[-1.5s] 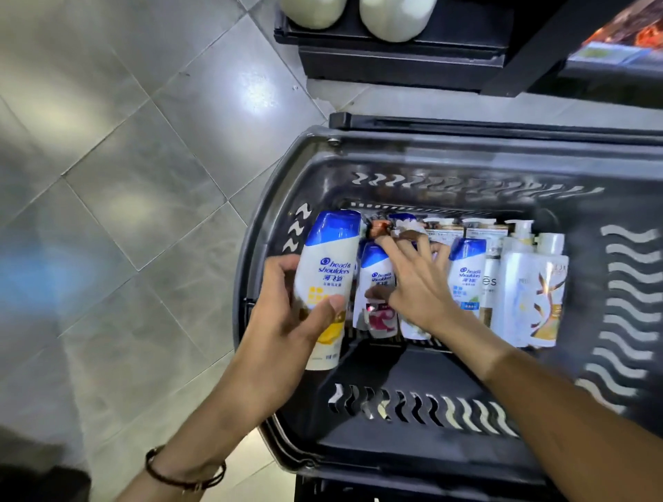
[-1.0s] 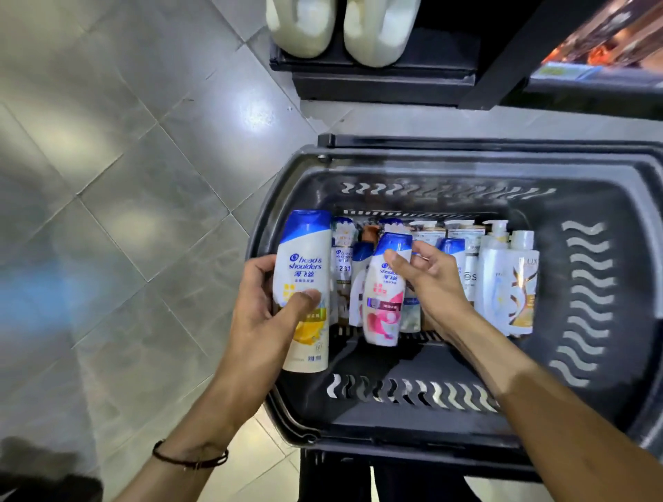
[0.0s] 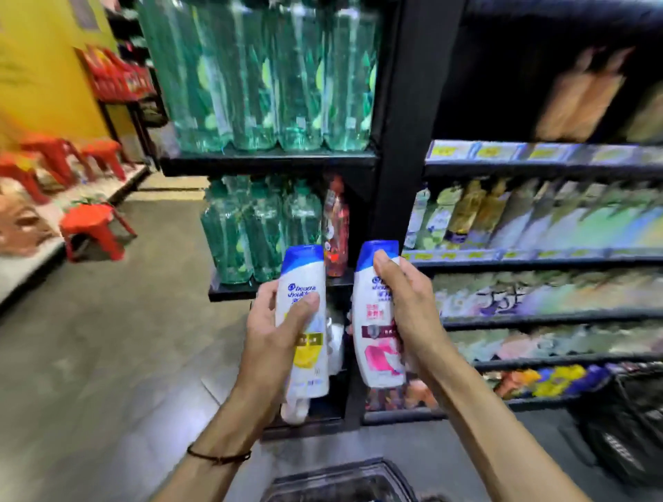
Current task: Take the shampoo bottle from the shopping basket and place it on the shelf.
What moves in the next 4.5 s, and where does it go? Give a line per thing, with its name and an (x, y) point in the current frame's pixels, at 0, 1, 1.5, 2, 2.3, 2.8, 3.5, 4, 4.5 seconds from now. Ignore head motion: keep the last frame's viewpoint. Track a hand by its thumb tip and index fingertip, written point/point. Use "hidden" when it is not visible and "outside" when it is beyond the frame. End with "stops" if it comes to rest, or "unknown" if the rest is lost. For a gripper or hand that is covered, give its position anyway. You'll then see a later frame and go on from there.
Head & Shoulders bottle with yellow lemon label: (304, 322) outside outside outside outside outside outside outside outside
Head & Shoulders bottle with pink label: (378, 314) outside outside outside outside outside outside outside outside
left hand: (318, 301)/(303, 296) outside outside outside outside outside outside outside outside
right hand: (373, 259)/(380, 285) outside outside outside outside outside outside outside outside

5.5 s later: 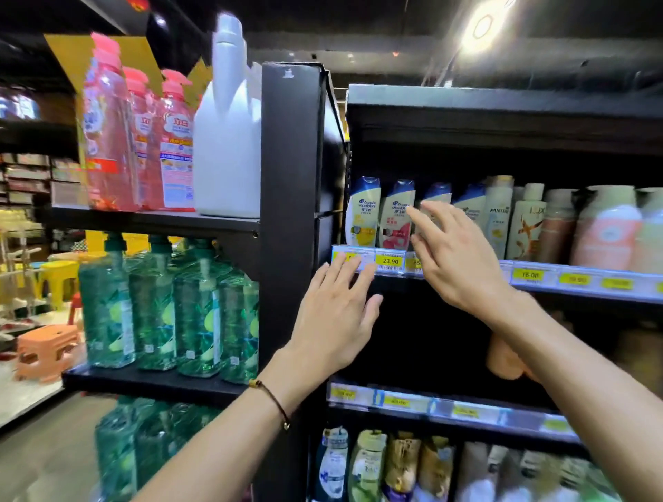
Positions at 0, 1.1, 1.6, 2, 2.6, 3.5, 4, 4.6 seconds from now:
left hand: (376, 295)/(370, 262) outside outside outside outside outside outside outside
right hand: (417, 239)/(417, 212) outside outside outside outside outside outside outside

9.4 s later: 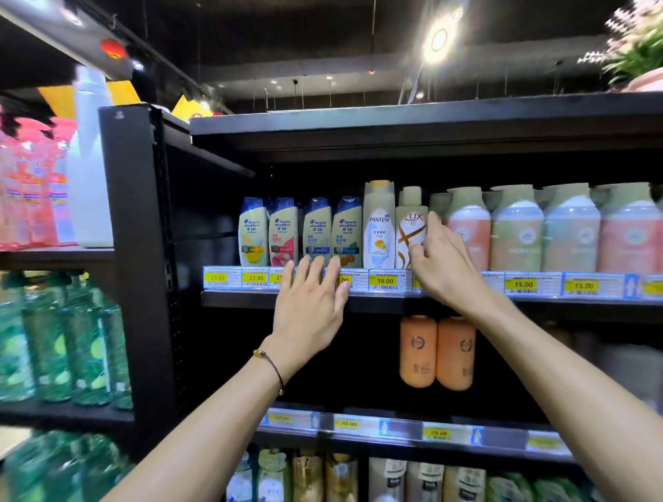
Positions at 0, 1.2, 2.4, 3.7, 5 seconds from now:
left hand: (343, 282)/(333, 258) outside outside outside outside
right hand: (419, 246)/(428, 228) outside outside outside (170, 488)/outside

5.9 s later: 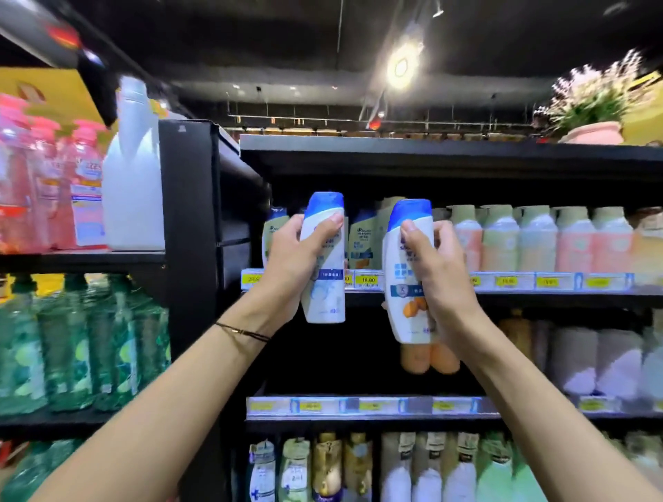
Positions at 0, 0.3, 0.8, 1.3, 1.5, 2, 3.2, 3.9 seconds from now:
Head & Shoulders bottle with light blue label: (324, 258) (331, 216) (334, 237) stops
Head & Shoulders bottle with almond label: (410, 271) (411, 232) (396, 218) (376, 224) (372, 225) (367, 237) (368, 239) (356, 244)
left hand: (339, 219)/(332, 231) (345, 185)/(335, 198) (345, 212)/(326, 215) (349, 219)/(336, 232) (333, 214)/(328, 228) (321, 265)/(308, 272) (317, 276)/(305, 274) (288, 339)/(273, 313)
right hand: (408, 220)/(412, 237) (409, 194)/(412, 207) (392, 189)/(402, 177) (368, 197)/(381, 183) (362, 198)/(378, 184) (357, 219)/(368, 202) (360, 256)/(362, 205) (325, 340)/(338, 297)

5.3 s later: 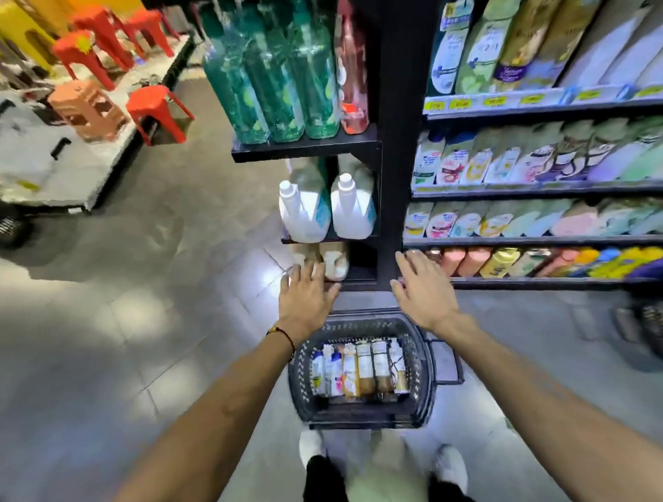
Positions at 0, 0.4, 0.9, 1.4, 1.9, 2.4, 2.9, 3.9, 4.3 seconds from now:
Head & Shoulders bottle with pink label: (336, 374) (336, 374) (336, 374) (336, 374) (333, 380) (346, 363) (373, 359) (376, 341) (388, 306)
Head & Shoulders bottle with yellow lemon label: (318, 374) (318, 374) (318, 374) (318, 374) (318, 374) (318, 374) (319, 369) (339, 359) (339, 310)
left hand: (336, 284)/(321, 265) (291, 331)/(285, 317) (298, 363)/(284, 348) (302, 369)/(285, 351) (302, 369)/(286, 352) (301, 369)/(286, 352) (329, 371)/(315, 364) (349, 350)/(343, 351) (353, 287)/(346, 292)
right hand: (396, 279)/(402, 252) (357, 330)/(364, 308) (343, 365)/(348, 353) (333, 370)/(341, 351) (326, 378)/(332, 364) (342, 352)/(349, 346) (369, 344)/(373, 338) (369, 322)/(370, 324) (390, 273)/(375, 295)

